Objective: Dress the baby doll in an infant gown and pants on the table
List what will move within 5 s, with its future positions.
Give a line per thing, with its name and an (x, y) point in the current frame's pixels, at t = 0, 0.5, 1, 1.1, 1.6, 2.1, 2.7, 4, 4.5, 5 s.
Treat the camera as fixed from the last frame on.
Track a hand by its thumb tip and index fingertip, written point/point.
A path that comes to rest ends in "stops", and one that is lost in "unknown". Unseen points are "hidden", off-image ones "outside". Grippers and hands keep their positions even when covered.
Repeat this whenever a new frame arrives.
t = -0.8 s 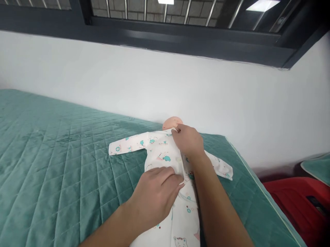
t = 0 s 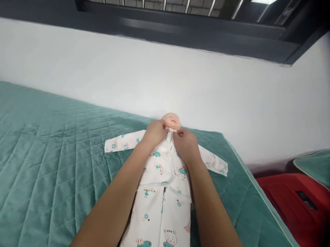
left hand: (167, 130)/(168, 131) (170, 127)/(172, 128) (170, 130)/(173, 131) (169, 129)/(174, 129) (168, 131)/(173, 123) (167, 130)/(171, 128) (169, 127)/(171, 128) (166, 132)/(171, 131) (165, 131)/(170, 130) (169, 144)/(170, 145)
right hand: (175, 133)/(175, 136) (175, 128)/(172, 129) (169, 133)/(171, 130) (168, 134)/(171, 130) (167, 136)/(172, 129) (168, 136)/(173, 128) (168, 135)/(171, 128) (169, 140)/(168, 134) (170, 141)/(172, 134) (171, 150)/(175, 149)

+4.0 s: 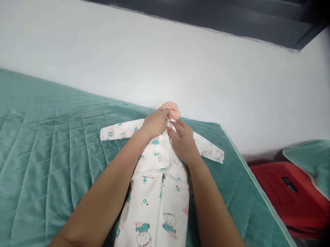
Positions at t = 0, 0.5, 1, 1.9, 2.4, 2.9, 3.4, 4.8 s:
left hand: (165, 120)/(170, 119) (165, 118)/(170, 118) (169, 131)/(170, 132) (172, 130)/(172, 131) (171, 133)/(176, 129) (167, 134)/(174, 126) (166, 134)/(170, 133) (165, 140)/(160, 142)
right hand: (169, 128)/(167, 122) (170, 128)/(172, 122) (171, 137)/(175, 136) (173, 132)/(173, 130) (168, 138)/(169, 128) (167, 139)/(169, 128) (165, 144)/(171, 133) (169, 154)/(172, 155)

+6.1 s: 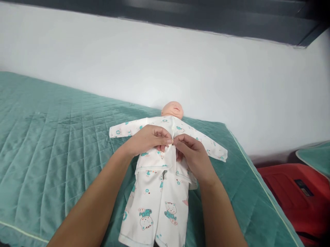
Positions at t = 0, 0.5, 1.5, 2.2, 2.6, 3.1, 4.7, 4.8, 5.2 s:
left hand: (173, 141)/(171, 144) (172, 143)/(170, 145) (165, 149)/(168, 143) (169, 139)/(166, 140) (156, 129)/(155, 129) (137, 175)/(140, 168) (110, 130)/(117, 121) unknown
right hand: (174, 139)/(174, 146) (178, 136)/(175, 144) (176, 136)/(174, 144) (182, 134)/(179, 142) (179, 138)/(176, 147) (165, 167)/(160, 165) (220, 153)/(224, 150) (221, 153)/(224, 151) (220, 154)/(223, 148)

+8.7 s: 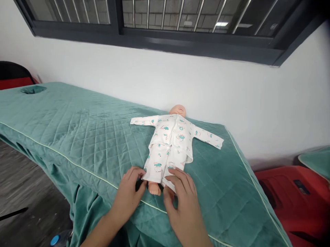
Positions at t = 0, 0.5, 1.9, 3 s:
left hand: (144, 181)/(147, 176) (145, 185)/(149, 183) (152, 187)/(145, 188) (161, 180)/(165, 180)
right hand: (169, 188)/(163, 180) (161, 182)/(156, 177) (165, 192)/(157, 184) (176, 195)/(174, 188)

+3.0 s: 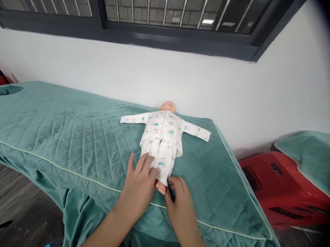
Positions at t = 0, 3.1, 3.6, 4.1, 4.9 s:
bundled white baby garment: hidden hidden hidden (237, 159) (220, 154)
right hand: (168, 187)/(165, 181) (207, 196)/(208, 188) outside/(138, 199) (235, 156)/(249, 139) (174, 113)/(174, 108)

